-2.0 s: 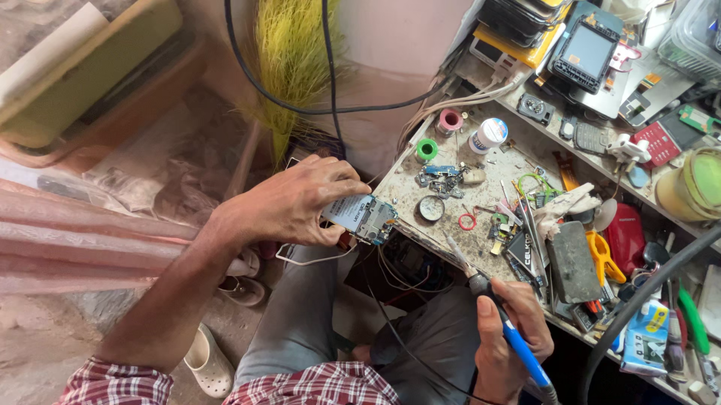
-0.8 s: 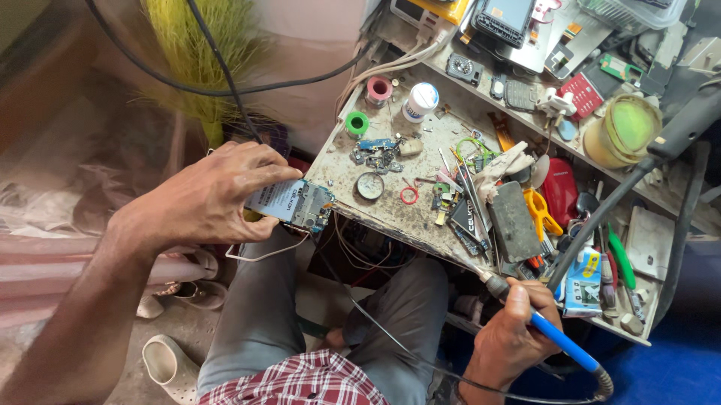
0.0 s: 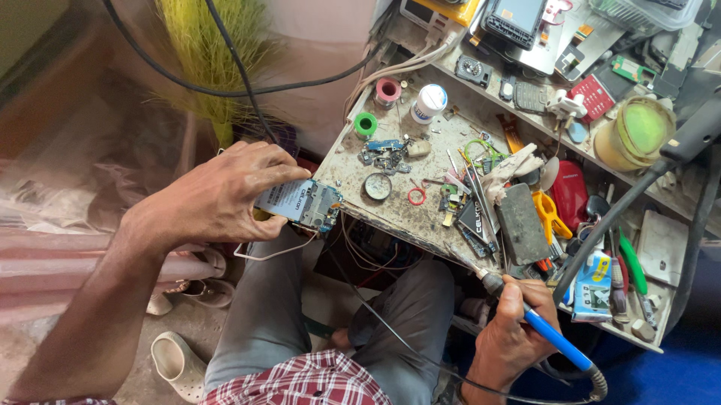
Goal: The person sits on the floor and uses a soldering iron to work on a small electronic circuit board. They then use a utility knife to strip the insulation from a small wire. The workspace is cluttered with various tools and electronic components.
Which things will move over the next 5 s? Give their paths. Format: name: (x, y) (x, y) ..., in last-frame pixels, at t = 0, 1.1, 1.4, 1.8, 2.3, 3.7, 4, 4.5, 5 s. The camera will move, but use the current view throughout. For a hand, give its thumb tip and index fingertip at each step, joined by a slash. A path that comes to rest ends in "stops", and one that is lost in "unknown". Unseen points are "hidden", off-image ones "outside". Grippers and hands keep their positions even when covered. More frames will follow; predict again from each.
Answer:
blue-handled soldering iron: (520, 307) (428, 266) (420, 261) (415, 261) stops
right hand: (508, 284)/(508, 286) (415, 251)/(416, 242) (404, 248)/(407, 239) (399, 247)/(402, 237) stops

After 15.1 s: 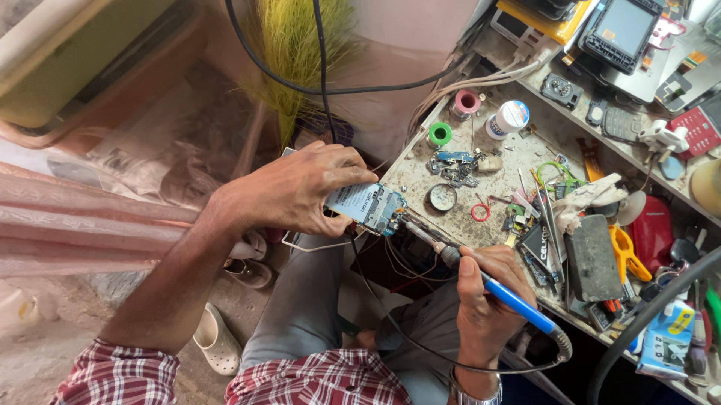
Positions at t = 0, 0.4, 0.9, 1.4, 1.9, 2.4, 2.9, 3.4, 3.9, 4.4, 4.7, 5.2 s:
opened phone with circuit board: (364, 205) (364, 205) (364, 205) (359, 210) (354, 218) (378, 228) (385, 231) (404, 238) (404, 237) (404, 238) (391, 232) (370, 221)
blue-handled soldering iron: (477, 275) (477, 274) (480, 275) (580, 321) (566, 264) (547, 270) (537, 261) (525, 252) (503, 228) (524, 235) (532, 269) (499, 298)
metal tweezers: (549, 219) (549, 219) (549, 219) (549, 219) (556, 227) (501, 241) (499, 241) (484, 231) (471, 220) (475, 223) (474, 241) (440, 265)
left hand: (345, 224)/(373, 177) (344, 224)/(372, 177) (344, 223)/(372, 178) (340, 230)/(369, 186) (334, 243)/(363, 191) (355, 245)/(388, 200) (362, 250)/(399, 200) (379, 255)/(419, 213) (376, 254)/(421, 212) (377, 255)/(420, 213) (364, 250)/(408, 204) (347, 242)/(384, 190)
right hand: (461, 256)/(466, 247) (459, 255)/(465, 249) (466, 257)/(469, 249) (562, 316)/(588, 303) (550, 250)/(558, 245) (515, 263)/(532, 260) (513, 274)/(522, 246) (498, 246)/(512, 236) (481, 230)/(488, 219) (493, 238)/(508, 228) (500, 266)/(523, 261) (464, 289)/(479, 294)

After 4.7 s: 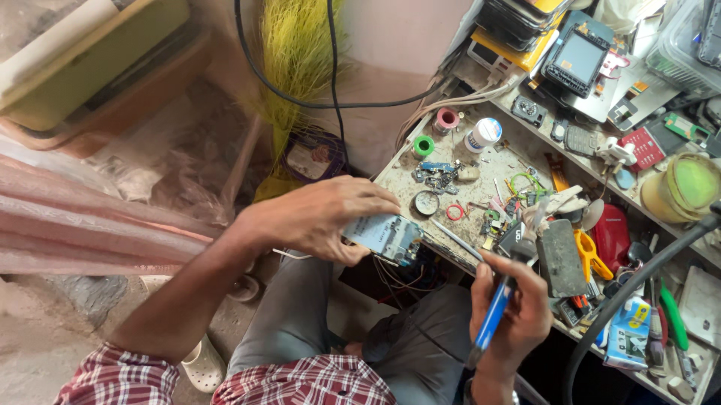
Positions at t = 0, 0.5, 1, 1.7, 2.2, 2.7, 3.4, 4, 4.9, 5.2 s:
opened phone with circuit board: (383, 235) (364, 224) (361, 226) (364, 228) (365, 229) (360, 231) (353, 234) (351, 229) (350, 199) (350, 199)
blue-handled soldering iron: (513, 270) (484, 294) (455, 304) (496, 294) (490, 288) (497, 293) (473, 313) (544, 291) (460, 287) (444, 275)
metal tweezers: (460, 242) (431, 259) (421, 265) (435, 263) (431, 264) (433, 268) (418, 273) (503, 251) (491, 223) (491, 223)
left hand: (358, 252)/(399, 209) (342, 243)/(377, 195) (341, 246)/(378, 198) (340, 247)/(381, 201) (341, 247)/(383, 199) (337, 248)/(377, 201) (328, 251)/(372, 207) (326, 247)/(367, 202) (328, 214)/(361, 176) (330, 216)/(363, 174)
right hand: (484, 268)/(504, 262) (451, 287)/(465, 290) (438, 304)/(430, 302) (464, 293)/(483, 291) (464, 289)/(483, 278) (467, 296)/(490, 285) (444, 311)/(448, 314) (513, 278)/(533, 279) (458, 290)/(467, 253) (435, 272)/(445, 252)

